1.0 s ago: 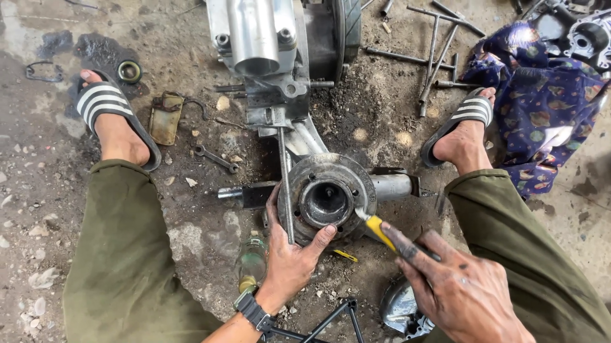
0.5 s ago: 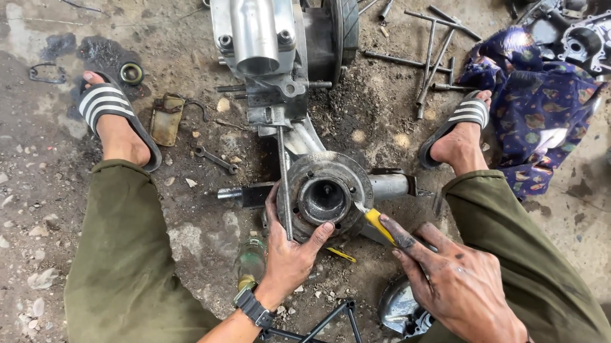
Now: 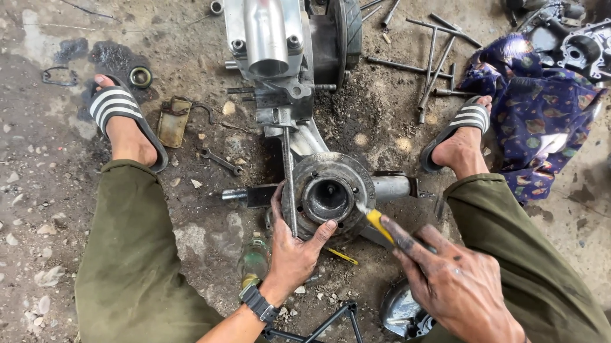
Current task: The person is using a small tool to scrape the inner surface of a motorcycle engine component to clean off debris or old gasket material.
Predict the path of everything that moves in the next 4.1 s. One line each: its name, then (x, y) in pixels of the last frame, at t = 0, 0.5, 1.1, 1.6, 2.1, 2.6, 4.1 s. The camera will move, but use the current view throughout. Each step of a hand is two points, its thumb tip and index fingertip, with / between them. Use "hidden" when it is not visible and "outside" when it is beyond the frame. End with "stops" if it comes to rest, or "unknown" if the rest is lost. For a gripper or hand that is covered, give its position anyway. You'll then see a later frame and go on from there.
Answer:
yellow utility knife: (384, 227) (398, 215) (394, 213) (395, 222) (401, 226) (395, 202) (382, 198)
right hand: (400, 257)/(390, 220) (411, 238)/(399, 206) (405, 222)/(389, 194) (405, 235)/(390, 205) (412, 242)/(403, 217) (396, 219)/(407, 213) (384, 210)/(386, 194)

